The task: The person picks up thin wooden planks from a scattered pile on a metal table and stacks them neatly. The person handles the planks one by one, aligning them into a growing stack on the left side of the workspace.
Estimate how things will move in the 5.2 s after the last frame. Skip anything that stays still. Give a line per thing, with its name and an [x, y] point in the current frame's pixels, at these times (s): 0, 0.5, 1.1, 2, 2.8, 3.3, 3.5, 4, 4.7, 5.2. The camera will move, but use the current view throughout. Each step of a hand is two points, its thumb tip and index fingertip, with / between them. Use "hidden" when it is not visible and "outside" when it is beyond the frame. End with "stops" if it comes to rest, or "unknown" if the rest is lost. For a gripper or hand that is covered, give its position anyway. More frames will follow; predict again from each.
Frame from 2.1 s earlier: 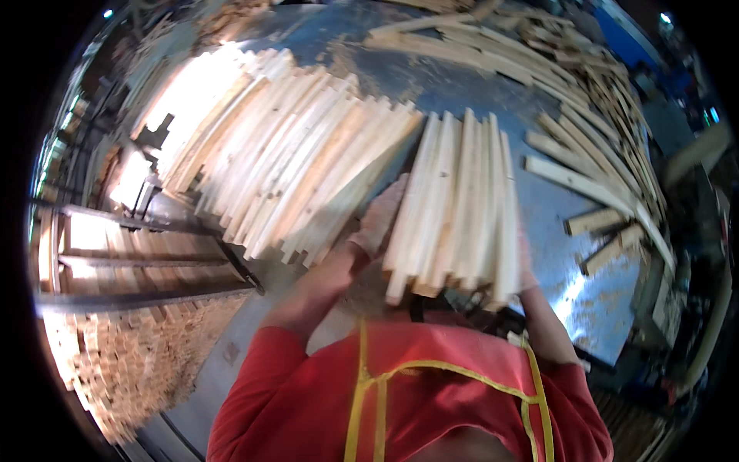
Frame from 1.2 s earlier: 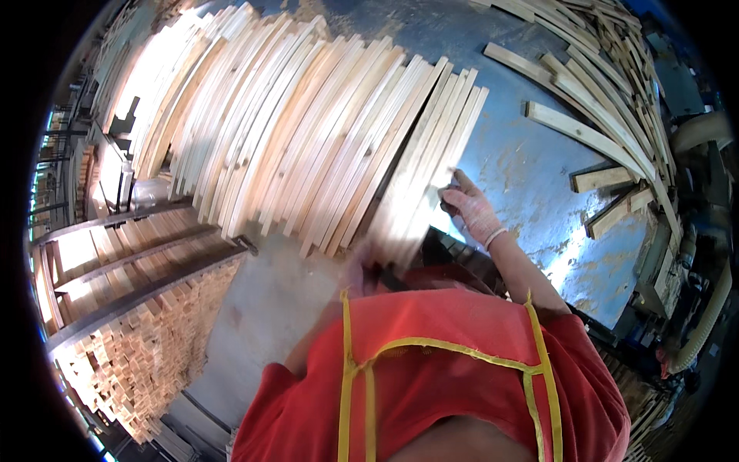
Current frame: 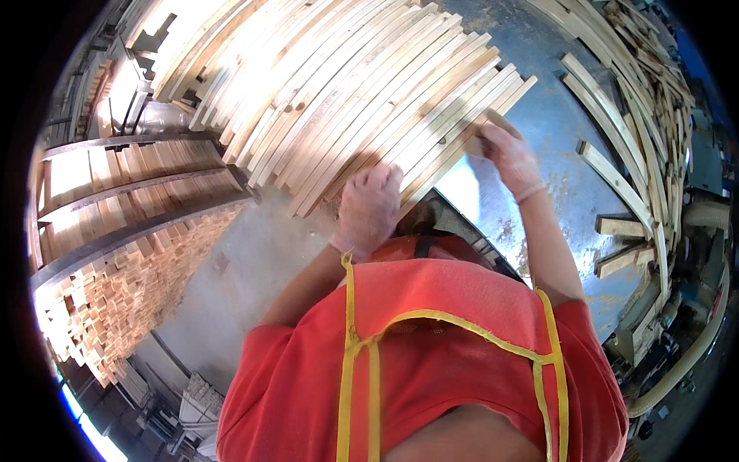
bundle of pale wooden planks: [445, 133] [457, 107] [367, 11] [319, 26] stops
pale wooden plank: [618, 185] [618, 185] [602, 173] [573, 154] [349, 30] [338, 48] stops
tan wooden plank: hidden hidden hidden [603, 112] [603, 112] [523, 36] [521, 37] [434, 35] outside outside
left hand: [401, 196]/[402, 170] [412, 143]/[415, 144] [344, 81]/[354, 58] [479, 111]/[483, 77] [320, 70]/[319, 38] [440, 116]/[441, 84] [442, 118]/[444, 86] [453, 25]/[416, 6] [272, 8]/[261, 2] [176, 73]/[182, 77]
right hand: [486, 127]/[474, 120] [467, 139]/[465, 140] [348, 39]/[353, 49] [565, 152]/[592, 157] [465, 100]/[473, 90] [570, 74]/[585, 54] [567, 91]/[573, 73] [462, 115]/[473, 98] [414, 101]/[429, 80] [423, 119]/[438, 100]

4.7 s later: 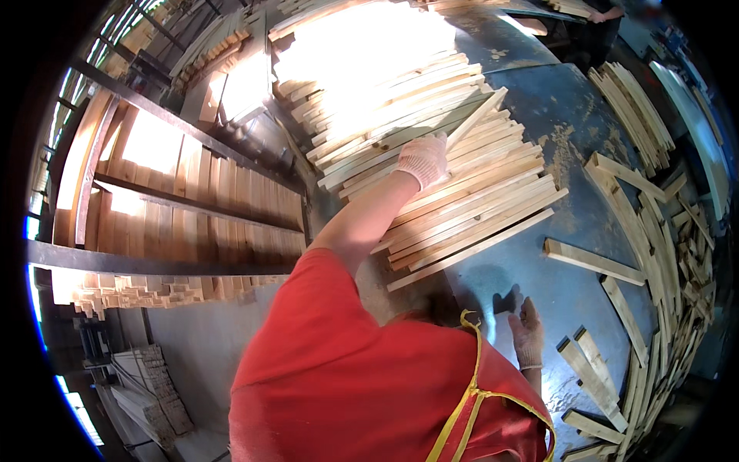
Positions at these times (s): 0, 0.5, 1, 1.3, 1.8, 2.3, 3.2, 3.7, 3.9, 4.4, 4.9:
tan wooden plank: [445, 144] [444, 149] [444, 149] [444, 149] [460, 149] [410, 105] [389, 119] stops
knotty wooden plank: [387, 125] [391, 124] [346, 35] [507, 173] [468, 157] hidden hidden hidden hidden hidden hidden
pale wooden plank: [595, 262] [595, 262] [595, 262] [595, 262] [595, 262] [595, 262] [573, 270] [538, 266] [520, 254] [522, 248] hidden
thin wooden plank: hidden [622, 296] [622, 296] [622, 296] [622, 296] [622, 296] [574, 304] [519, 274] [500, 264] [500, 254] hidden
long wooden plank: hidden hidden [598, 336] [598, 336] [598, 336] [594, 339] [550, 314] [528, 311] [539, 343] [532, 302] [532, 302]
tan wooden plank: hidden hidden hidden hidden hidden [664, 354] [664, 354] [664, 354] [664, 354] [640, 332] [556, 269]
left hand: [446, 162]/[437, 142] [318, 143]/[320, 150] outside [506, 39]/[507, 44] [454, 169]/[437, 160] [392, 120]/[393, 96] [513, 277]/[515, 270] [465, 298]/[477, 275] [439, 294]/[449, 270] [455, 260]/[473, 228] [510, 289]/[545, 272]
right hand: [507, 318]/[525, 298] [508, 338]/[523, 320] [505, 312]/[522, 287] [474, 271]/[488, 223] [416, 207]/[424, 192] [536, 323]/[541, 315] [560, 301]/[564, 295] [523, 316]/[531, 300] [542, 350]/[547, 337] [601, 334]/[614, 337] [541, 344]/[550, 320]

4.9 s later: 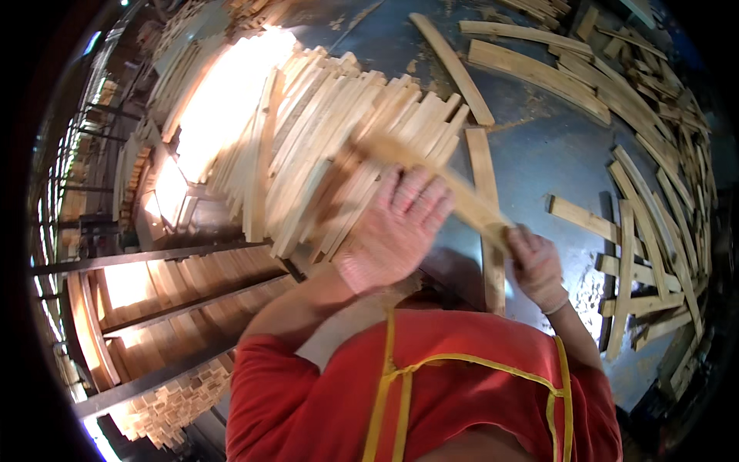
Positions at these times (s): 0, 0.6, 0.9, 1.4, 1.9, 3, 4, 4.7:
long wooden plank: [487, 214] [493, 213] [451, 206] [468, 205] [429, 183] hidden hidden hidden
tan wooden plank: [433, 185] [310, 148] [268, 145] [269, 161] [269, 161] hidden hidden hidden
wide tan wooden plank: hidden hidden hidden hidden [402, 188] [587, 293] [492, 244] [455, 246]
tan wooden plank: hidden hidden hidden hidden hidden [615, 250] [602, 220] [575, 237]
left hand: [427, 226]/[446, 190] [291, 186]/[284, 174] [266, 176]/[253, 166] [393, 244]/[394, 219] [385, 210]/[394, 185] [509, 316]/[516, 288] [479, 264]/[478, 254] [445, 249]/[442, 244]
right hand: [518, 256]/[508, 229] [486, 226]/[507, 200] [443, 213]/[456, 195] [457, 211]/[474, 197] [409, 216]/[415, 200] [601, 285]/[631, 271] [574, 282]/[597, 270] [547, 266]/[552, 231]

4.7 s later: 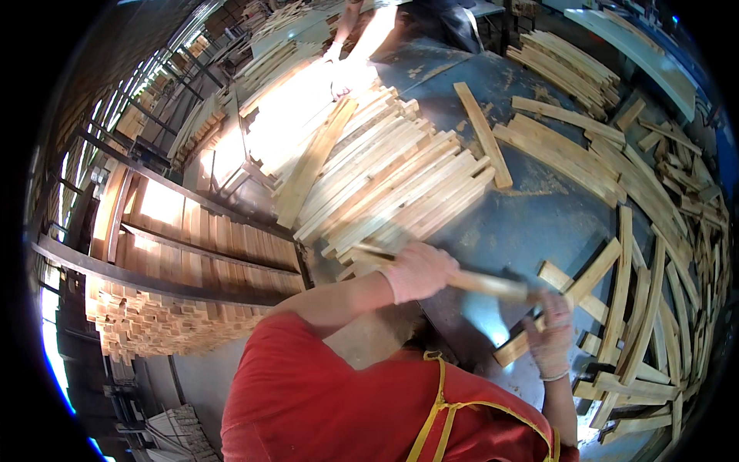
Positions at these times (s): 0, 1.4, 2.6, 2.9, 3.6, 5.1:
wide tan wooden plank: [445, 274] [435, 230] hidden hidden hidden hidden
tan wooden plank: hidden [624, 274] [512, 272] [427, 244] [428, 247] hidden
tan wooden plank: hidden [628, 326] [628, 326] [565, 274] [553, 258] [574, 412]
pale wooden plank: hidden hidden [596, 309] [596, 309] [573, 280] hidden
left hand: [437, 277]/[437, 274] [411, 247]/[425, 219] [467, 321]/[474, 281] [407, 262]/[412, 231] [522, 316]/[523, 298] [505, 394]/[541, 371]
right hand: [527, 323]/[539, 290] [599, 331]/[615, 329] [505, 269]/[520, 265] [550, 303]/[572, 295] [541, 309]/[543, 299] [561, 440]/[581, 440]

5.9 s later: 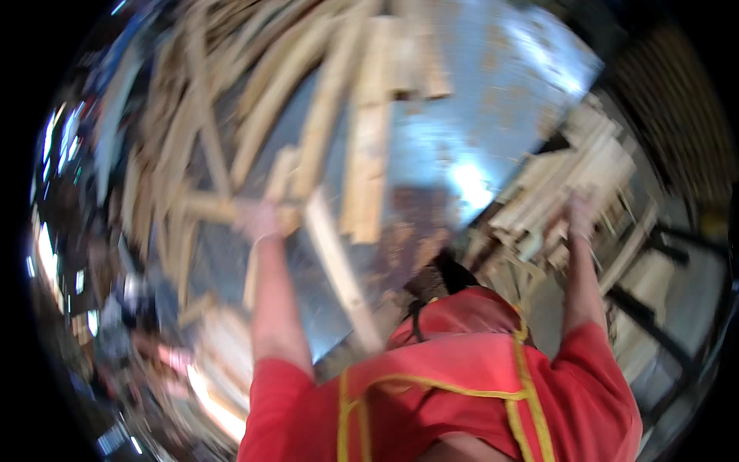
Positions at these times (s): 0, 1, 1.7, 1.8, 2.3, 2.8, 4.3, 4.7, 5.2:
pale wooden plank: [266, 225] [266, 225] [296, 238] [285, 268] [276, 329] [265, 344] hidden hidden hidden
tan wooden plank: hidden [305, 152] [320, 123] [292, 162] [269, 334] [271, 341] hidden hidden hidden
long wooden plank: [343, 271] [343, 271] [343, 271] [343, 271] [343, 271] [335, 275] [280, 335] hidden hidden
pair of tan wooden planks: hidden hidden hidden hidden hidden [243, 150] [230, 172] [271, 199] [280, 239]
left hand: [271, 207]/[257, 202] [308, 367]/[283, 366] [313, 309]/[301, 289] [307, 325]/[302, 305] [320, 362]/[308, 354] [331, 355]/[301, 344] [306, 342]/[279, 338] stops
right hand: [570, 188]/[585, 185] [331, 272]/[324, 244] [337, 107]/[338, 108] [318, 152]/[317, 154] [304, 349]/[306, 333] [345, 253]/[345, 225] [246, 213]/[221, 192] [286, 196]/[260, 179] [285, 252]/[258, 231]

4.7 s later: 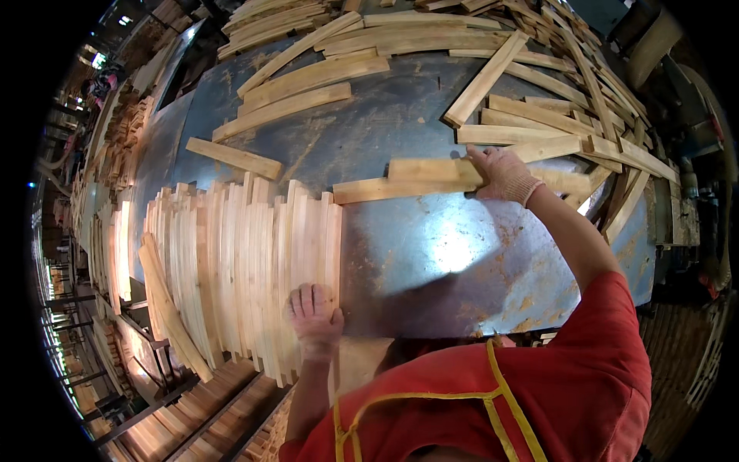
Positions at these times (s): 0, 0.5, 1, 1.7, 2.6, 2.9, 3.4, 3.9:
pair of tan wooden planks: [462, 179] [435, 212] [345, 249] [334, 265] hidden hidden hidden hidden
pair of pale wooden planks: hidden [503, 160] [503, 160] [464, 192] [349, 269] [350, 262] stops
brown wooden plank: hidden hidden hidden [601, 186] [557, 218] [490, 204] [490, 204] [418, 247]
long tan wooden plank: hidden hidden hidden hidden [629, 150] [629, 150] [539, 134] [542, 203]
left hand: [335, 310]/[318, 285] [335, 306]/[319, 281] [352, 297]/[333, 269] [343, 304]/[329, 275] [358, 294]/[344, 267] [356, 299]/[343, 272] [363, 297]/[349, 272] [412, 306]/[394, 275]
right hand: [479, 194]/[469, 155] [426, 224]/[421, 183] [370, 265]/[367, 247] [501, 233]/[499, 186] [547, 217]/[572, 200] [544, 188]/[552, 167] [551, 150]/[550, 124] [541, 255]/[522, 246]

